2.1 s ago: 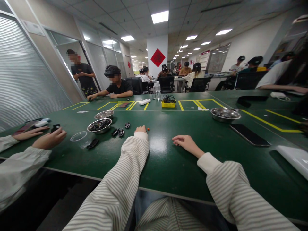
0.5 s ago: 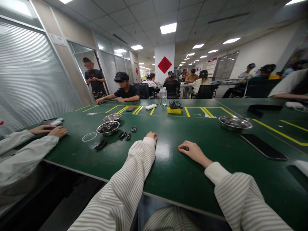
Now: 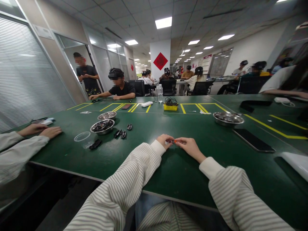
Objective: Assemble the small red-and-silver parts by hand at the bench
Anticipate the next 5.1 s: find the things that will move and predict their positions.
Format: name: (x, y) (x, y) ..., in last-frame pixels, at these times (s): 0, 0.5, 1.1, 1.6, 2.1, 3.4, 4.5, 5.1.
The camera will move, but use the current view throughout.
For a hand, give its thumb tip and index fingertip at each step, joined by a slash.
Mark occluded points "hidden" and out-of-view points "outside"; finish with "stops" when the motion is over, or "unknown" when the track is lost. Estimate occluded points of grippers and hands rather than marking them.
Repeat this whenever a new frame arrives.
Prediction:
small red cap part: (175, 141) (174, 142) hidden hidden hidden (176, 140) (175, 141) (160, 135)
left hand: (171, 144)/(173, 140) (173, 143)/(174, 141) (165, 139)/(166, 137) (150, 133)/(151, 131) (156, 137)/(154, 133) (170, 145)/(173, 140) (174, 144)/(175, 140) (151, 134)/(151, 132)

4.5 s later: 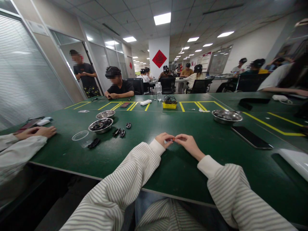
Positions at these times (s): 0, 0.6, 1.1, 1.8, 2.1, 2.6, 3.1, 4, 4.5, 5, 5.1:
small red cap part: (174, 139) (159, 134) (149, 130) (170, 140) (180, 146) (177, 144) (174, 142) (174, 139) hidden hidden hidden
small silver-and-black part: hidden hidden hidden (142, 136) (142, 136) (160, 139) (169, 142) (170, 140) hidden hidden hidden
left hand: (173, 142)/(174, 139) (150, 132)/(151, 131) (145, 136)/(143, 132) (179, 153)/(179, 143) (167, 141)/(168, 134) (160, 141)/(161, 137) (172, 144)/(172, 141) (174, 142)/(174, 139) (167, 138)/(169, 136) (149, 132)/(150, 130) (148, 131)/(148, 126)
right hand: (175, 140)/(174, 139) (176, 141)/(173, 142) (175, 142)/(174, 143) (181, 142)/(178, 138) (182, 147)/(179, 143) (177, 145)/(178, 144) (175, 144)/(174, 143) (176, 142)/(175, 139) (175, 143)/(172, 140) stops

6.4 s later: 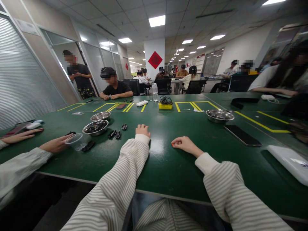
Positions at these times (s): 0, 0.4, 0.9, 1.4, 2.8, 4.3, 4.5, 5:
small silver-and-black part: hidden (158, 136) (167, 139) (165, 139) (142, 131) hidden (147, 132) (165, 140)
left hand: (149, 134)/(149, 130) (157, 138)/(159, 132) (169, 142)/(169, 138) (169, 142)/(170, 137) (158, 138)/(160, 135) (146, 133)/(150, 128) (145, 133)/(148, 131) (166, 143)/(169, 138)
right hand: (174, 146)/(172, 144) (173, 143)/(171, 142) (172, 141)/(171, 138) (173, 140)/(171, 138) (173, 143)/(172, 144) (173, 145)/(171, 142) (173, 145)/(171, 142) (173, 141)/(170, 139)

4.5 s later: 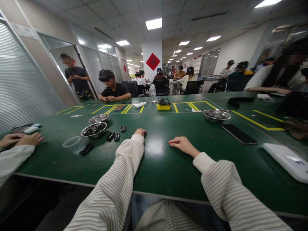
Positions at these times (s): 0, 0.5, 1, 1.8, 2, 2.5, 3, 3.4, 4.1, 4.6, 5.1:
small red cap part: hidden (168, 139) (169, 138) (168, 141) hidden hidden hidden hidden (171, 147) (170, 141) (168, 139)
small silver-and-black part: (145, 133) (162, 140) (165, 138) hidden hidden hidden hidden (135, 132) (150, 137) (162, 141) (164, 140)
left hand: (143, 134)/(147, 132) (164, 143)/(166, 139) (164, 142)/(167, 138) (167, 143)/(169, 140) (159, 138)/(161, 136) (140, 132)/(141, 131) (142, 132)/(142, 130) (165, 143)/(166, 142) (140, 133)/(139, 130) (164, 143)/(166, 137) (166, 142)/(167, 137)

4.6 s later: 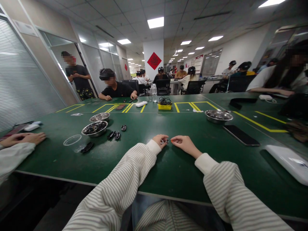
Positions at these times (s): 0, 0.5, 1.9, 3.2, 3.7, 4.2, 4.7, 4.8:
small red cap part: (172, 141) (170, 139) (143, 132) (175, 142) (175, 142) (175, 143) (172, 140) (171, 141)
left hand: (165, 143)/(168, 137) (168, 142)/(169, 137) (142, 132)/(143, 129) (145, 134)/(145, 129) (162, 142)/(164, 138) (168, 146)/(169, 142) stops

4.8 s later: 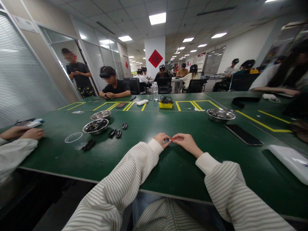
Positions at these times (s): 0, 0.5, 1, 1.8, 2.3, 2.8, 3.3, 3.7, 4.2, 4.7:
small red cap part: (172, 139) (173, 138) (172, 138) (173, 138) (172, 138) (173, 138) (161, 135) (152, 132) (142, 129) (153, 135)
left hand: (170, 142)/(171, 140) (170, 141)/(171, 139) (171, 141)/(171, 138) (170, 140)/(171, 137) (170, 140)/(171, 138) (171, 141)/(171, 138) (170, 141)/(171, 138) (146, 131)/(146, 130) (140, 130)/(140, 127) (149, 132)/(150, 132)

